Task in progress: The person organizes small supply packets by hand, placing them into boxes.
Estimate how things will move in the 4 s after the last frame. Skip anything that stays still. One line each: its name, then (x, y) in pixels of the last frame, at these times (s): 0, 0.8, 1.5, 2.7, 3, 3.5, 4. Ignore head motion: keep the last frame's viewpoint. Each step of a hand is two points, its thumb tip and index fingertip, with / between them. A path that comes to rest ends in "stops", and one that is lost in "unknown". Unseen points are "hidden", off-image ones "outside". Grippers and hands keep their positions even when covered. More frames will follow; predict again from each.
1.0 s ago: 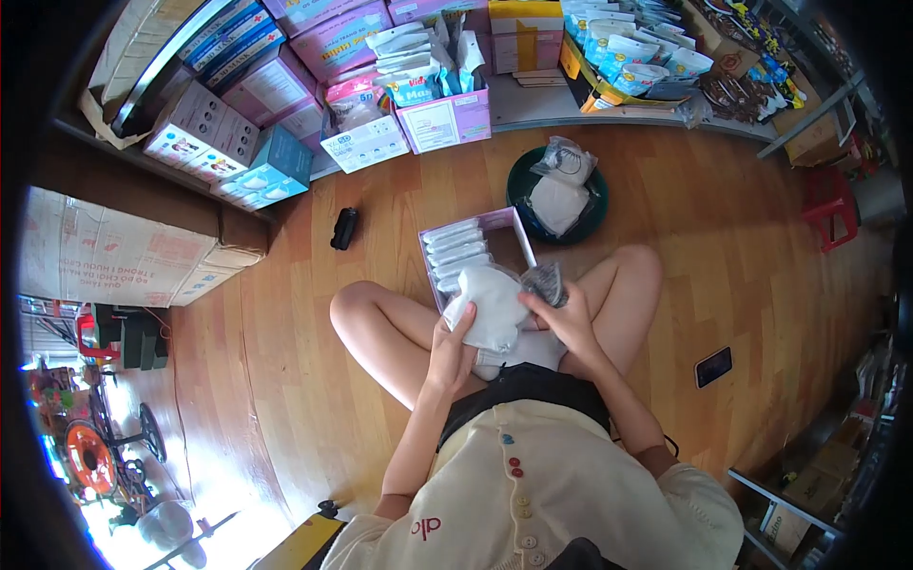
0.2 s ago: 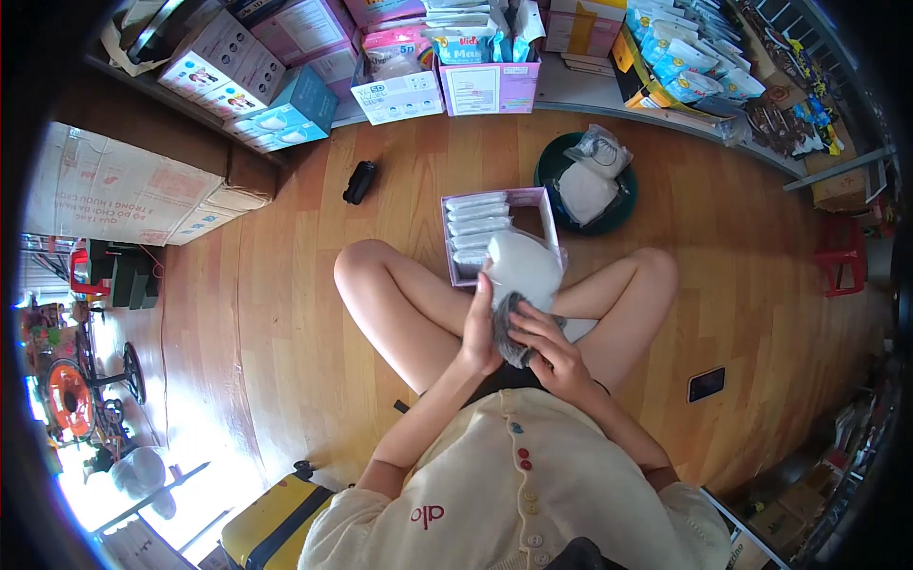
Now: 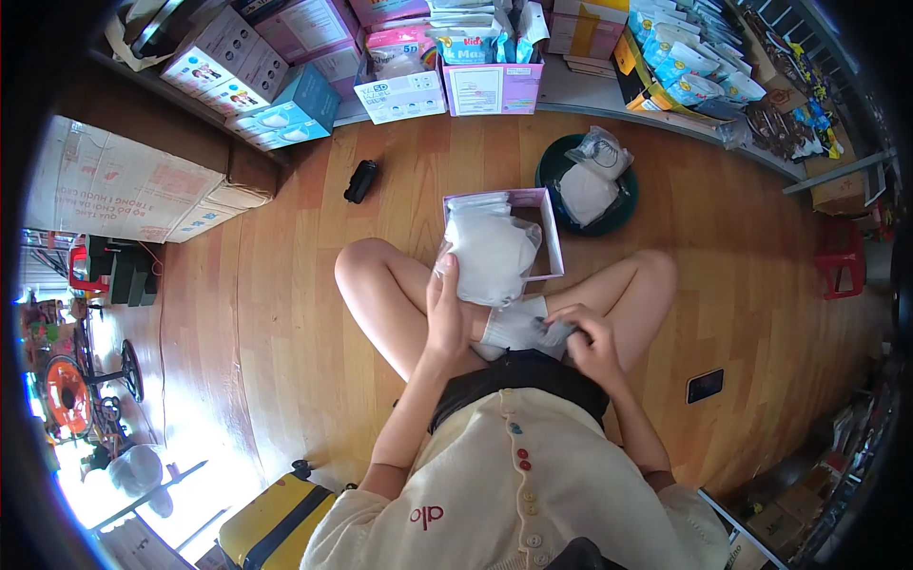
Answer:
white mask packet: (491, 256) (383, 321) (518, 297) (480, 270) (483, 270) (491, 271) (494, 269)
grey wiping cloth: (558, 335) (465, 280) hidden (570, 263) stops
left hand: (442, 255)/(465, 237) (378, 335)/(368, 315) (501, 309)/(498, 292) (452, 275)/(459, 263) (462, 277)/(463, 265) (463, 276)/(466, 269) (474, 277)/(475, 267)
right hand: (566, 336)/(556, 317) (447, 309)/(435, 275) (540, 300)/(546, 286) (506, 270)/(507, 264) (505, 272)/(506, 263) (524, 268)/(521, 261) (528, 267)/(524, 261)

